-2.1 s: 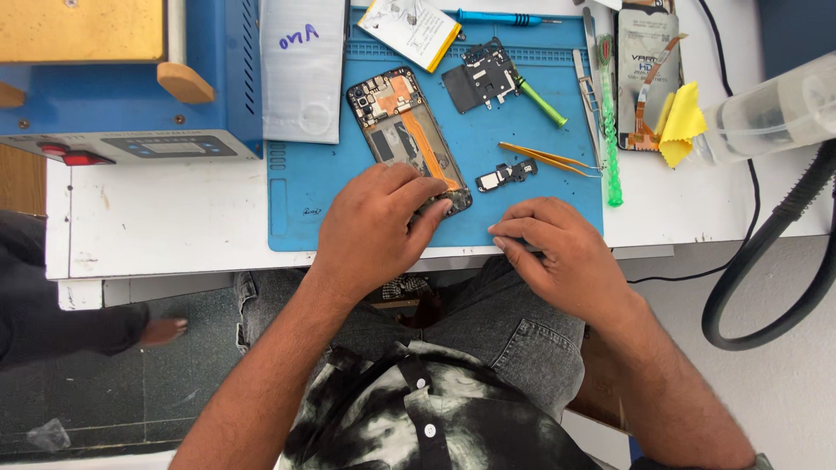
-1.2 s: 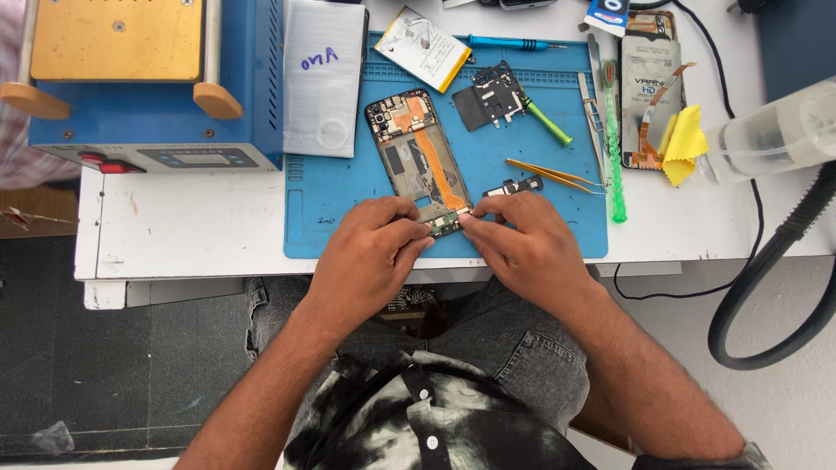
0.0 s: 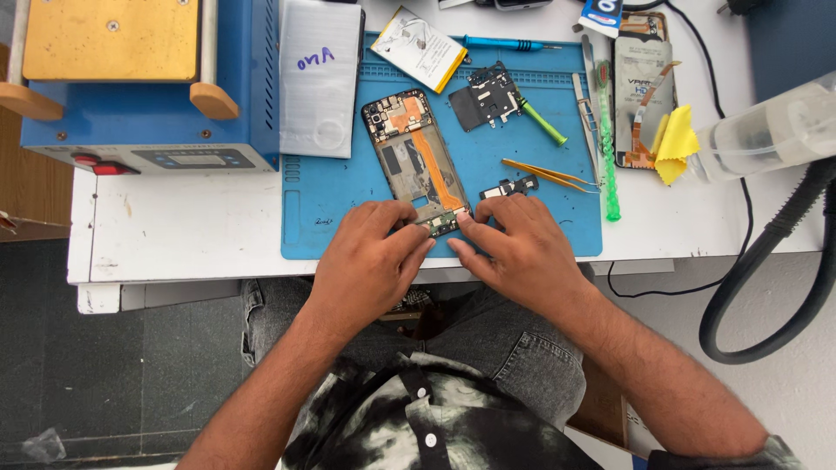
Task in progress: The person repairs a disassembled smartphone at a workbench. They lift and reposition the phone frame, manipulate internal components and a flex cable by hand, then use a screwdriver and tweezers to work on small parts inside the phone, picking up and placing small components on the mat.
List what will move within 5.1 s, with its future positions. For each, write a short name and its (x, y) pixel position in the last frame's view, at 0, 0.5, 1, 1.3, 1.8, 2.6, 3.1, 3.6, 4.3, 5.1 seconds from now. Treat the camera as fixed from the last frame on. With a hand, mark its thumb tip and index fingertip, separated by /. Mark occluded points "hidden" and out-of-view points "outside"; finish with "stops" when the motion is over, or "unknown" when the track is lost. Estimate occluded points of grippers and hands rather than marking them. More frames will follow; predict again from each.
small black and silver speaker module: (508, 191) (508, 191) (508, 191) (508, 191) (508, 191) (508, 191) (508, 187) (504, 182) (443, 219) (442, 211)
left hand: (429, 246)/(421, 236) (431, 246)/(429, 226) (429, 245)/(435, 228) (431, 244)/(435, 228) (431, 243)/(433, 226) (411, 232)/(415, 213) (437, 249)/(436, 224) (429, 244)/(420, 220) (427, 248)/(420, 212) (426, 239)/(415, 214)
right hand: (459, 247)/(463, 221) (477, 239)/(469, 221) (474, 240)/(467, 221) (476, 240)/(468, 223) (613, 455)/(624, 455) (607, 274)/(615, 253) (519, 202)/(514, 179) (517, 196)/(513, 184) (467, 234)/(453, 222) (469, 222)/(457, 216)

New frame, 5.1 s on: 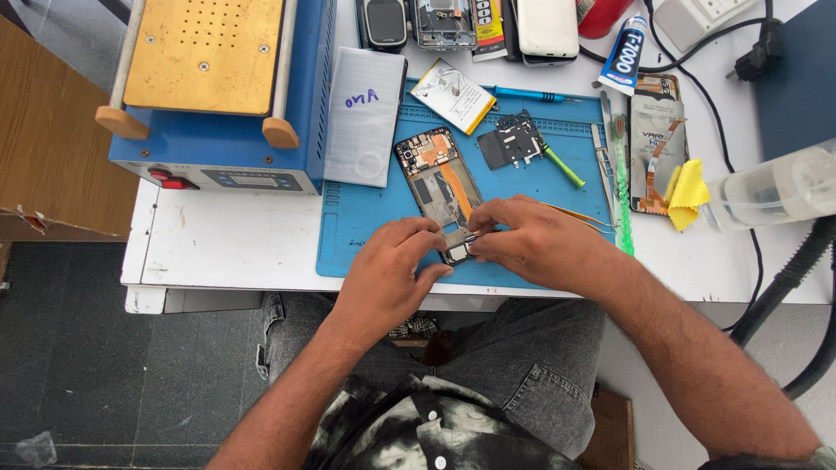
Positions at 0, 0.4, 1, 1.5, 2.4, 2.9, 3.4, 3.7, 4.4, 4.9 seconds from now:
open phone frame with orange flex cable: (443, 196) (442, 195) (444, 194) (452, 193) (494, 190) (425, 259) (418, 268) (459, 232) (443, 238) (442, 240)
small black and silver speaker module: (466, 248) (467, 246) (470, 247) (468, 255) (489, 278) (444, 330) (467, 329) (517, 260) (503, 250) (503, 250)
left hand: (448, 273)/(439, 248) (454, 274)/(447, 250) (457, 272)/(443, 254) (453, 275)/(443, 259) (474, 279)/(481, 248) (438, 335)/(432, 303) (452, 342)/(459, 316) (465, 351)/(474, 326) (444, 271)/(430, 222) (474, 285)/(467, 234)
right hand: (489, 259)/(478, 253) (485, 260)/(470, 256) (497, 239)/(497, 229) (491, 243)/(486, 221) (523, 284)/(519, 260) (466, 330)/(463, 311) (488, 313)/(476, 282) (518, 227)/(504, 212) (501, 273)/(508, 224) (503, 274)/(506, 228)

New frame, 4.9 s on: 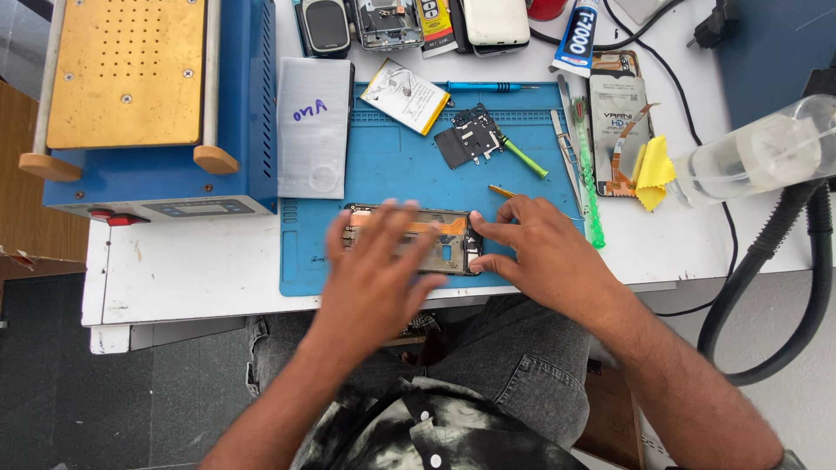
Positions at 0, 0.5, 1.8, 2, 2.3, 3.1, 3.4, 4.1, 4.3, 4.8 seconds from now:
black motherboard cover plate: (469, 137) (469, 137) (469, 137) (470, 135) (472, 142) (521, 100) (524, 113) stops
green precision screwdriver: (521, 155) (521, 155) (521, 155) (521, 155) (521, 155) (521, 155) (521, 155) (568, 153) (579, 144) (525, 126)
left hand: (445, 284)/(433, 233) (475, 292)/(467, 256) (471, 267)/(462, 257) stops
right hand: (475, 269)/(475, 222) (482, 271)/(478, 229) (506, 150)/(509, 124) (470, 134)/(492, 106) (487, 119)/(490, 112) (547, 118)/(537, 107) (540, 138)/(533, 122) (571, 138)/(558, 120) (567, 143)/(560, 127) (513, 131)/(519, 124)

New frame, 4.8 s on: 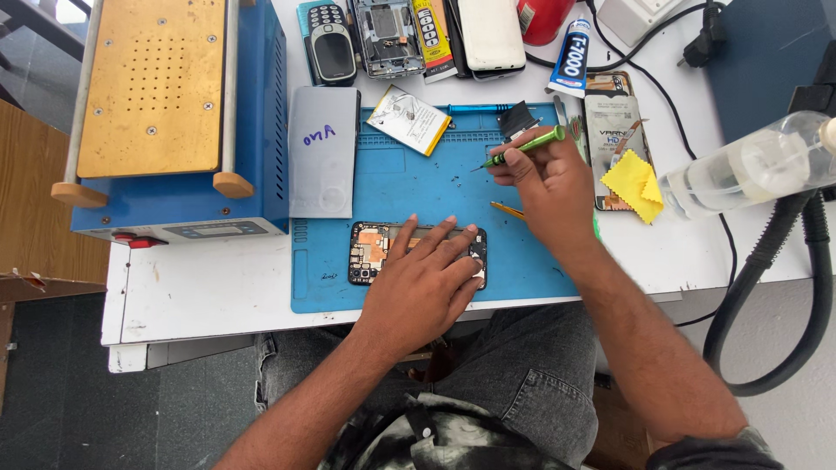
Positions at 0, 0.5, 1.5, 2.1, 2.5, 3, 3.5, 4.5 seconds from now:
green precision screwdriver: (522, 148) (499, 162) (524, 225) (534, 234) (526, 253) (523, 254) (556, 218) (548, 218)
left hand: (477, 283)/(469, 271) (477, 283)/(470, 271) (463, 262)/(460, 236) (456, 258)/(456, 249) (456, 259)/(455, 253) (464, 264)/(457, 244) (499, 316)/(483, 260) (479, 287)/(479, 267)
right hand: (512, 151)/(517, 144) (486, 169)/(497, 159) (517, 226)/(529, 215) (523, 236)/(537, 224) (509, 253)/(529, 240) (507, 254)/(525, 237) (545, 220)/(619, 184) (536, 218)/(593, 176)

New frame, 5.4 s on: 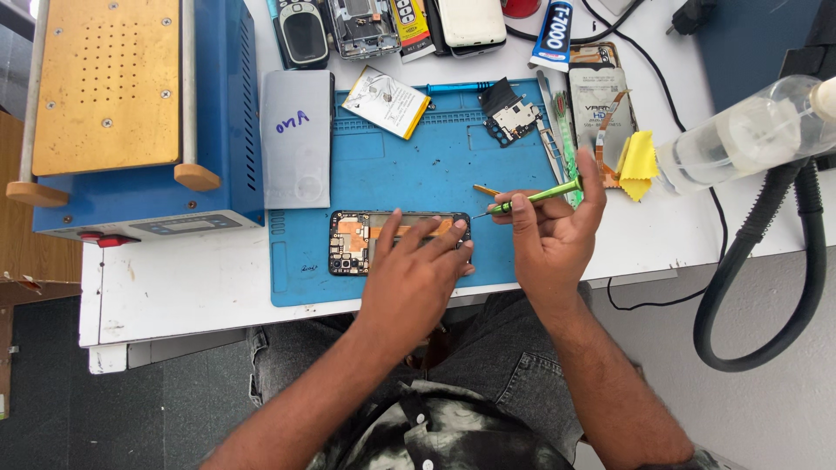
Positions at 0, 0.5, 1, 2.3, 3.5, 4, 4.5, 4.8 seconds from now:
green precision screwdriver: (533, 197) (522, 202) (521, 202) (487, 192) (485, 189) (485, 191) (483, 193) (492, 183)
right hand: (519, 199)/(578, 154) (505, 206)/(555, 162) (504, 206)/(552, 164) (473, 192)/(472, 140) (473, 202)/(473, 141) (478, 197)/(478, 145) (472, 208)/(472, 153) (476, 204)/(495, 138)

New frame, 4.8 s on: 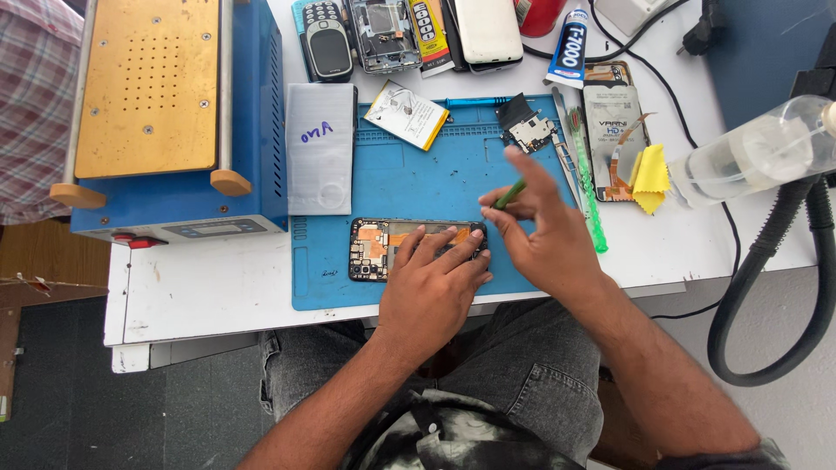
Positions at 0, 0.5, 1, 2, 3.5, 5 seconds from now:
green precision screwdriver: (508, 196) (434, 149) (497, 157) (519, 229) (548, 253) (506, 265)
left hand: (485, 278)/(483, 258) (483, 279)/(482, 261) (478, 271)/(461, 266) (455, 260)/(452, 260) (459, 279)/(464, 262) (466, 308)/(473, 268)
right hand: (491, 216)/(512, 152) (425, 165)/(433, 112) (474, 173)/(528, 108) (501, 242)/(569, 186) (521, 263)/(599, 214) (488, 280)/(494, 229)

